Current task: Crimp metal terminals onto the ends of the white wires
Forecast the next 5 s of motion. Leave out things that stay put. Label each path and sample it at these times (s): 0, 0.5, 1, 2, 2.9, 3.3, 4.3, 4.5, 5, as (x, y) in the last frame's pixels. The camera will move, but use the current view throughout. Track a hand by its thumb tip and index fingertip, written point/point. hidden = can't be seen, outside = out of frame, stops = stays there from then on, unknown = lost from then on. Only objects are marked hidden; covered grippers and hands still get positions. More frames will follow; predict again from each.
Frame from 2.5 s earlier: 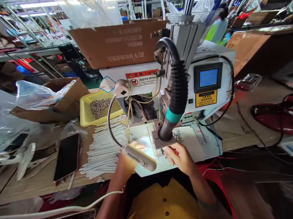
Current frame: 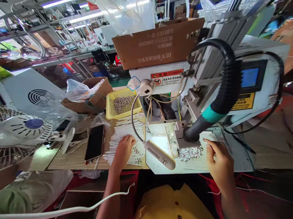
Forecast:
white wire: hidden (169, 150) (167, 148) (176, 157) hidden hidden hidden hidden hidden
white wire: hidden hidden hidden hidden hidden (152, 158) (170, 169) hidden hidden
left hand: (131, 141)/(135, 143) (166, 149)/(172, 155) (167, 147)/(168, 156) (148, 149)/(151, 151) (128, 140)/(130, 142) (151, 157)/(153, 161) (161, 163)/(166, 171) (139, 152)/(143, 152) (140, 145)/(145, 144)
right hand: (207, 146)/(203, 141) (181, 147)/(182, 153) (175, 148)/(181, 153) (186, 155)/(184, 162) (201, 152)/(198, 148) (190, 162)/(188, 163) (176, 171)/(174, 176) (176, 175)/(175, 182) (187, 157)/(183, 157)

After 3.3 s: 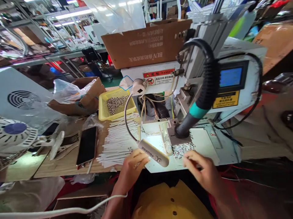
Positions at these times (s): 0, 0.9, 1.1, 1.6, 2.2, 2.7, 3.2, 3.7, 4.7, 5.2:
white wire: (147, 158) (165, 167) hidden hidden hidden hidden hidden hidden hidden hidden
white wire: hidden hidden hidden (135, 141) (163, 146) (164, 146) (163, 146) (164, 147) (163, 146) (125, 151)
left hand: (146, 156)/(148, 160) (156, 162)/(161, 169) (134, 152)/(138, 151) (135, 145)/(140, 144) (163, 146)/(165, 155) (164, 147)/(161, 155) (165, 146)/(163, 156) (163, 145)/(166, 153) (165, 146)/(168, 153) (124, 155)/(127, 151)
right hand: (184, 158)/(182, 160) (171, 169)/(169, 173) (170, 172)/(170, 179) (181, 154)/(177, 154) (170, 145)/(176, 152) (171, 146)/(175, 151) (170, 146)/(175, 151) (171, 145)/(175, 153) (171, 146)/(174, 153) (198, 145)/(197, 146)

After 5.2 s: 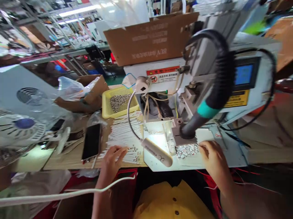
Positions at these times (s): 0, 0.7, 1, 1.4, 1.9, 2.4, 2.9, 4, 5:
white wire: hidden (124, 139) (166, 147) (166, 146) (166, 146) (168, 148) (129, 149) hidden hidden
left hand: (126, 152)/(129, 149) (126, 140)/(128, 141) (161, 145)/(167, 150) (166, 145)/(166, 154) (167, 145)/(168, 154) (161, 148)/(165, 154) (129, 151)/(131, 148) unknown
right hand: (201, 146)/(200, 147) (193, 149)/(193, 149) (175, 145)/(177, 152) (173, 145)/(177, 151) (174, 145)/(177, 150) (176, 149)/(176, 156) (195, 136)/(196, 138) (175, 143)/(178, 152) (174, 144)/(177, 150)

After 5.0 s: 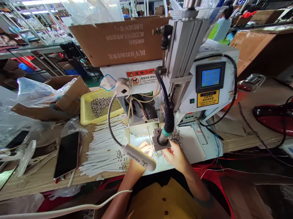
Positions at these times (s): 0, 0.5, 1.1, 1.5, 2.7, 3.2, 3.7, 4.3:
white wire: (152, 150) (114, 147) hidden hidden hidden hidden hidden hidden
white wire: hidden hidden (113, 148) (150, 147) (152, 149) (111, 149) hidden hidden
left hand: (151, 147)/(155, 157) (113, 156)/(118, 149) (113, 146)/(115, 147) (138, 149)/(144, 152) (151, 147)/(154, 156) (111, 155)/(115, 149) (112, 144)/(114, 145) (150, 148)/(154, 157)
right hand: (161, 146)/(164, 151) (183, 140)/(181, 142) (178, 147)/(179, 147) (164, 146)/(165, 153) (160, 146)/(163, 151) (183, 137)/(182, 138) (182, 141)/(179, 138) (161, 146)/(164, 152)

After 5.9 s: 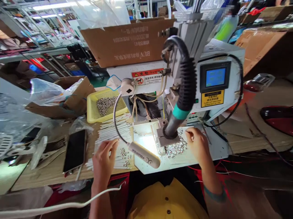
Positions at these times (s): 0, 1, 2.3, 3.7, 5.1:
white wire: hidden hidden hidden (152, 145) (158, 149)
left hand: (117, 145)/(120, 141) (143, 147)/(150, 150) (156, 148)/(159, 157) (142, 146)/(147, 148) (151, 149)/(151, 157)
right hand: (186, 133)/(184, 135) (167, 145)/(169, 153) (164, 146)/(167, 154) (164, 144)/(167, 151) (166, 150)/(167, 157)

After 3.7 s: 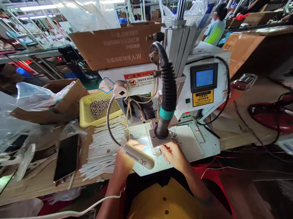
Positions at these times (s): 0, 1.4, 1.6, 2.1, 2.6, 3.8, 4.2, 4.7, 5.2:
white wire: (147, 146) (153, 150) (114, 148) hidden hidden hidden hidden hidden hidden
white wire: hidden hidden hidden hidden (108, 140) hidden (151, 148) (151, 148) (154, 150)
left hand: (137, 148)/(143, 150) (146, 151)/(147, 158) (113, 156)/(119, 152) (115, 143)/(118, 141) (109, 140)/(111, 140) unknown
right hand: (159, 145)/(163, 152) (161, 150)/(162, 157) (184, 144)/(181, 146) (184, 143)/(184, 143) (178, 147)/(177, 146) (159, 145)/(164, 152) (159, 146)/(163, 152) (159, 147)/(162, 151) (161, 148)/(165, 155)

